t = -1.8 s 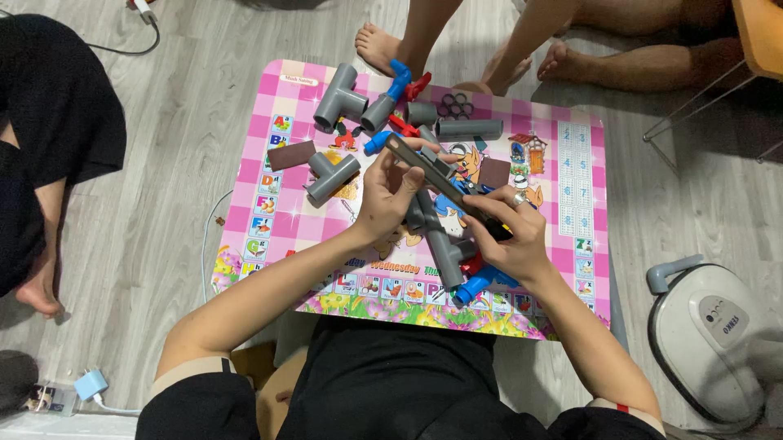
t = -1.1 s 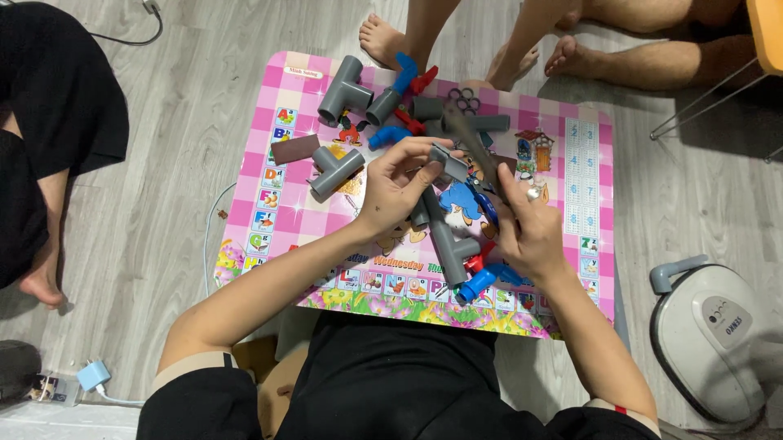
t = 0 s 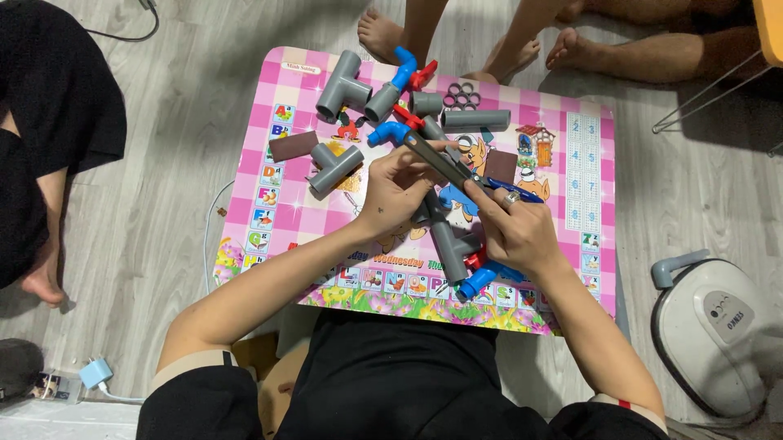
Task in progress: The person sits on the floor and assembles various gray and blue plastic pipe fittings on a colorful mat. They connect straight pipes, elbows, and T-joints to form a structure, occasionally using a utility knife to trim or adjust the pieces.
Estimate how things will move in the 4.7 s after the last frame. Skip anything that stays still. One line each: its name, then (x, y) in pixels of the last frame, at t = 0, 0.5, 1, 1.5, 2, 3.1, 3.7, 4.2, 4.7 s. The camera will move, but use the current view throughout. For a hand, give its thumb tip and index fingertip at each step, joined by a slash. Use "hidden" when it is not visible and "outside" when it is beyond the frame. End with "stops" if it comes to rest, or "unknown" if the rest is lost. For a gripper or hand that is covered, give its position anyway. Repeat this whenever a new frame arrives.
flat metal file: (453, 171) (452, 172) (450, 170) (458, 165) (451, 171) (450, 176) (478, 170) (474, 173) (458, 182)
small gray cut pipe piece: (440, 159) (440, 154) (440, 155) (434, 162) (438, 153) (450, 150) (441, 175) (438, 166) (429, 173)
left hand: (446, 167)/(451, 153) (445, 164)/(450, 153) (443, 161)/(448, 157) (433, 155)/(438, 138) (434, 153)/(438, 138) (440, 155)/(442, 155) (447, 169)/(448, 164) (439, 159)/(437, 150) (436, 164)/(442, 152)
right hand: (487, 209)/(462, 183) (489, 211)/(466, 187) (489, 211)/(466, 185) (493, 212)/(476, 184) (485, 212)/(467, 187) (490, 217)/(471, 189) (511, 213)/(498, 184) (495, 205)/(495, 173) (484, 206)/(476, 185)

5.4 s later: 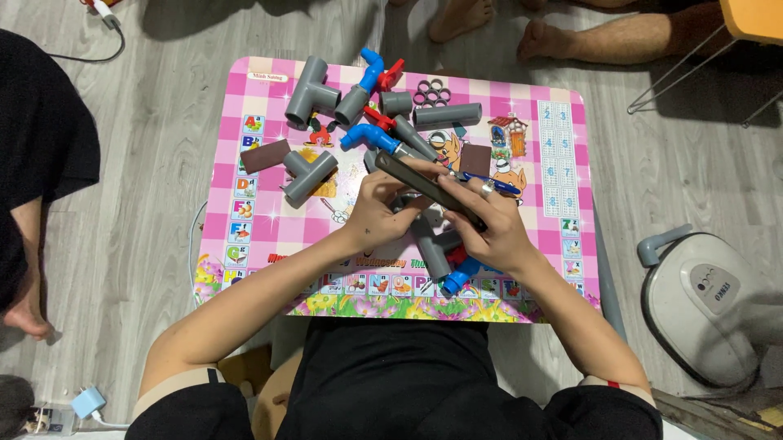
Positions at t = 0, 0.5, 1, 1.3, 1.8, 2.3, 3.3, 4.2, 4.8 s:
right hand: (443, 209)/(435, 179) (446, 211)/(436, 184) (450, 210)/(440, 187) (456, 206)/(447, 186) (449, 210)/(440, 185) (457, 208)/(447, 187) (455, 210)/(443, 185) (459, 208)/(447, 186) (453, 210)/(443, 187)

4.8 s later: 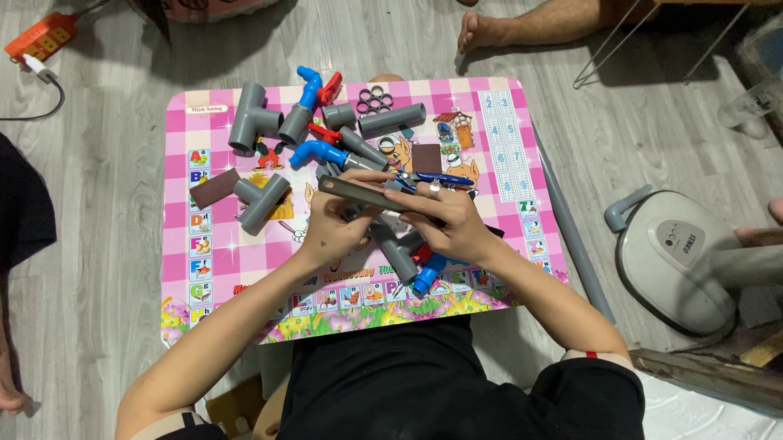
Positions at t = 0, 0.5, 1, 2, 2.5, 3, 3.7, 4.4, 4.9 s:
flat metal file: (380, 200) (383, 201) (381, 201) (383, 198) (380, 202) (383, 194) (421, 151) (413, 153) (398, 162)
small gray cut pipe piece: (363, 207) (364, 208) (364, 206) (367, 201) (365, 201) (371, 195) (365, 162) (359, 160) (355, 166)
left hand: (387, 198)/(389, 195) (385, 200)/(390, 194) (386, 200)/(388, 189) (383, 196)/(388, 191) (377, 197)/(381, 188) (378, 191)/(384, 188) (344, 163)/(346, 165) (340, 156)/(339, 157) (344, 165)/(342, 163)
right hand: (404, 213)/(389, 193) (407, 212)/(391, 193) (404, 213)/(389, 192) (410, 211)/(394, 192) (404, 213)/(384, 192) (411, 206)/(392, 188) (444, 175)/(432, 148) (442, 177)/(428, 153) (437, 185)/(412, 162)

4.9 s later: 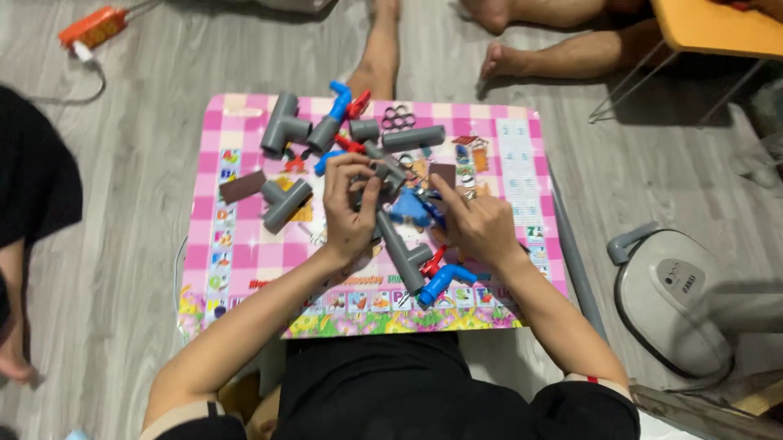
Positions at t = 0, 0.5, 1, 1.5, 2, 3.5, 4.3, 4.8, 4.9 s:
flat metal file: (422, 178) (413, 197) (414, 196) (428, 189) (414, 198) (411, 197) stops
left hand: (373, 177)/(371, 175) (381, 183)/(383, 175) (387, 180)/(383, 181) (393, 186)/(385, 185) (384, 183)/(389, 184) (384, 180)/(380, 184) (367, 169)/(358, 159) (374, 173)/(367, 149) (373, 173)/(365, 151)
right hand: (456, 203)/(435, 179) (446, 216)/(423, 198) (445, 212)/(424, 198) (451, 212)/(436, 200) (442, 218)/(424, 205) (434, 223)/(417, 210) stops

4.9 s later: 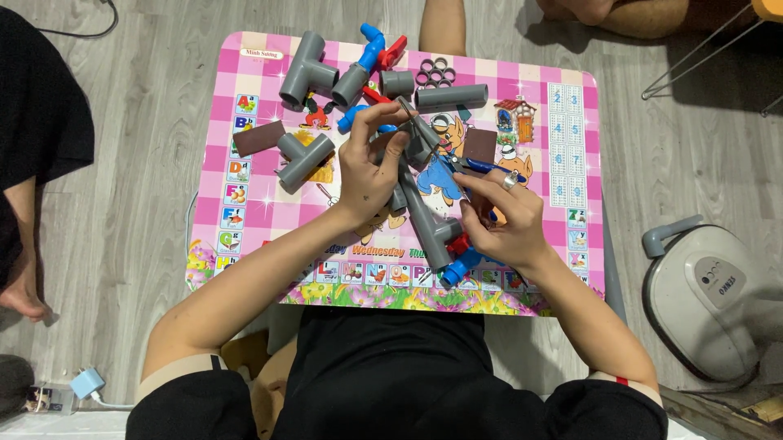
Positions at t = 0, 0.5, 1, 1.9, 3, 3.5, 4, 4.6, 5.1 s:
left hand: (402, 132)/(395, 104) (403, 133)/(394, 109) (401, 133)/(397, 118) (403, 134)/(400, 136) (403, 135)/(401, 132) (393, 136)/(401, 133) (399, 141)/(406, 132) (405, 146)/(413, 130) (409, 151)/(413, 122)

